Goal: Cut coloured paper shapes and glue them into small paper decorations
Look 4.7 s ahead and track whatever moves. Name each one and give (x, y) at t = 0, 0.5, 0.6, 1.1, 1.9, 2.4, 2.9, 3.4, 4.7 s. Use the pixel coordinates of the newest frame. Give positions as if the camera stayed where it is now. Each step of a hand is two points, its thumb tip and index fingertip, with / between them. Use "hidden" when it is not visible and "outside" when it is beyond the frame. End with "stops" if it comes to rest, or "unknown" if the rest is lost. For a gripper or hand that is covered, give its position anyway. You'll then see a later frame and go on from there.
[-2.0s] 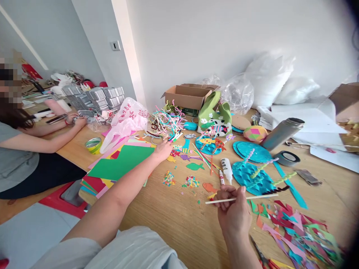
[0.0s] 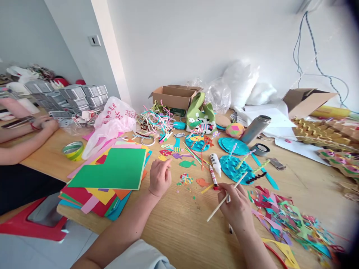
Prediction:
thin wooden stick: (227, 197) (228, 194) (229, 195) (215, 201) (213, 202) (215, 200) (217, 199) (218, 200) (214, 200)
orange paper fish: (202, 182) (202, 182) (202, 182) (202, 182) (202, 182) (202, 188) stops
left hand: (163, 167)/(171, 158) (172, 177)/(179, 182) (174, 178)/(180, 184) (173, 174)/(181, 166) (194, 191)/(199, 184) (202, 204)/(200, 191) (203, 208)/(197, 194) (197, 199)/(199, 194) (197, 195)/(194, 197)
right hand: (220, 190)/(216, 187) (223, 189)/(215, 183) (223, 189)/(216, 183) (216, 194)/(204, 185) (212, 194)/(204, 189) (215, 193)/(207, 191) (216, 192)/(210, 190) (217, 193)/(209, 189) (214, 193)/(205, 189)

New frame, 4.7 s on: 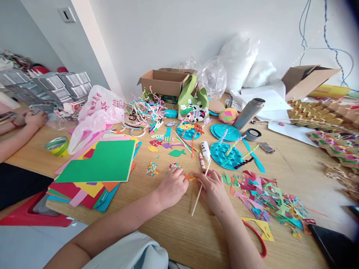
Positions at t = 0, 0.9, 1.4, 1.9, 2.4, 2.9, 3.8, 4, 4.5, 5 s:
thin wooden stick: (201, 187) (201, 188) (207, 187) (194, 203) (194, 195) (196, 195) (198, 201) (193, 202) stops
orange paper fish: (190, 177) (191, 177) (182, 185) (171, 194) (172, 194) stops
left hand: (185, 183)/(183, 185) (187, 182)/(184, 184) (172, 173)/(175, 176) (165, 203)/(170, 199) (166, 206)/(172, 201) (165, 200)/(175, 196) (156, 170)/(162, 161) (157, 170)/(162, 161) (165, 172)/(162, 177) (163, 172)/(158, 181)
right hand: (202, 180)/(193, 177) (201, 180)/(193, 177) (204, 180)/(197, 174) (193, 193)/(184, 193) (194, 187)/(185, 186) (194, 184)/(187, 183) (199, 192)/(191, 189) (201, 194)/(190, 181) (202, 199)/(203, 208) (261, 205)/(260, 211)

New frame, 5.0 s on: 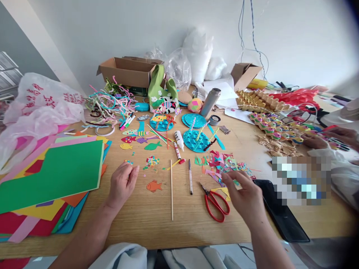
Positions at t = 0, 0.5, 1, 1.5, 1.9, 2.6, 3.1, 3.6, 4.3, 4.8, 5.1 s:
small blue paper scrap: hidden hidden hidden hidden hidden hidden hidden hidden hidden (221, 158) (227, 163)
left hand: (138, 168)/(133, 179) (132, 165)/(133, 166) (126, 164)/(127, 165) (129, 166)/(129, 173) (134, 166)/(131, 166) (133, 167)/(129, 176) (134, 167)/(129, 176) (135, 167)/(130, 176) (134, 167)/(130, 175) (135, 168)/(132, 175) (136, 169)/(135, 174)
right hand: (223, 175)/(223, 181) (247, 169)/(245, 170) (238, 176)/(236, 175) (251, 169)/(249, 170) (241, 157)/(240, 158) (220, 159)/(217, 159) (220, 158)/(219, 162) (223, 155)/(221, 158) (211, 158)/(213, 160) (219, 156)/(222, 160) (226, 161)/(229, 165)

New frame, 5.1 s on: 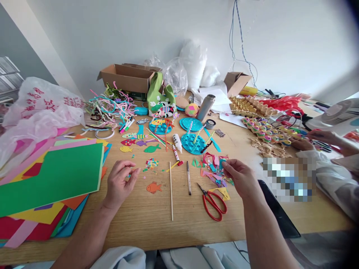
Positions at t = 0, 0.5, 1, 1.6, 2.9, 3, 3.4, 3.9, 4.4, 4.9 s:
small blue paper scrap: (223, 164) (206, 181) stops
pink tapered paper scrap: hidden hidden hidden (180, 174) (169, 177) (181, 174) (197, 169) (197, 178) stops
left hand: (137, 170)/(136, 175) (139, 170)/(137, 176) (138, 169)/(137, 175) (150, 176)/(151, 177) (148, 173)/(148, 175) (146, 172)/(146, 175) (149, 173)/(150, 176) (143, 169)/(145, 173) (147, 172)/(144, 178) (147, 172)/(144, 177)
right hand: (222, 161)/(225, 166) (212, 169)/(213, 174) (221, 160)/(220, 164) (184, 172)/(183, 178) (171, 180)/(173, 189) (182, 178)/(183, 186) (199, 173)/(199, 180) (200, 175)/(205, 185) (199, 162)/(198, 161) (200, 161)/(198, 162)

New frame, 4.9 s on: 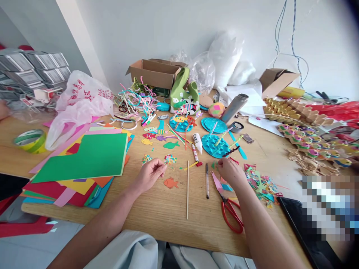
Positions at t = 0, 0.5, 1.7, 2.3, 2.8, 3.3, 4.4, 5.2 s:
red-handled scissors: (229, 211) (229, 211) (229, 211) (229, 211) (233, 219) (184, 198) (168, 177) (172, 178)
small green paper scrap: (214, 166) (215, 165) (168, 178) (165, 174) (164, 171) (169, 171) (170, 168) (172, 167)
left hand: (167, 166)/(163, 171) (168, 167)/(163, 173) (171, 174)/(168, 178) (166, 168)/(165, 171) (163, 165)/(163, 167) (170, 164)/(169, 166) (172, 164)/(171, 167) (174, 165)/(172, 168)
right hand: (221, 165)/(218, 166) (218, 162)/(216, 165) (171, 168)/(176, 174) (233, 207)/(232, 206) (240, 217)/(241, 220) (195, 185)/(194, 188) (172, 178)/(177, 189) (173, 178)/(176, 187)

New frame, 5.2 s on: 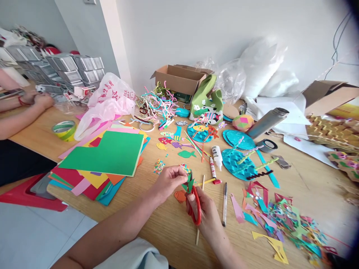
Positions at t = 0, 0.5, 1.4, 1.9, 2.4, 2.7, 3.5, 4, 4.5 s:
red-handled scissors: (193, 200) (210, 200) (219, 193) (218, 192) (223, 193) (223, 192) stops
small green paper scrap: (189, 182) (202, 179) (217, 160) (218, 161) (219, 162) (220, 163) (221, 162) (220, 162) hidden
left hand: (190, 179)/(188, 181) (206, 176)/(203, 177) (218, 158)/(209, 161) (219, 160)/(210, 164) (219, 160)/(210, 164) (219, 161)/(212, 164) stops
right hand: (188, 193)/(189, 203) (203, 187)/(199, 195) (210, 182)/(203, 193) (208, 181)/(204, 191) (212, 181)/(206, 192) (212, 181)/(207, 191) (212, 181)/(204, 185) (213, 181)/(204, 186) (211, 180)/(206, 190)

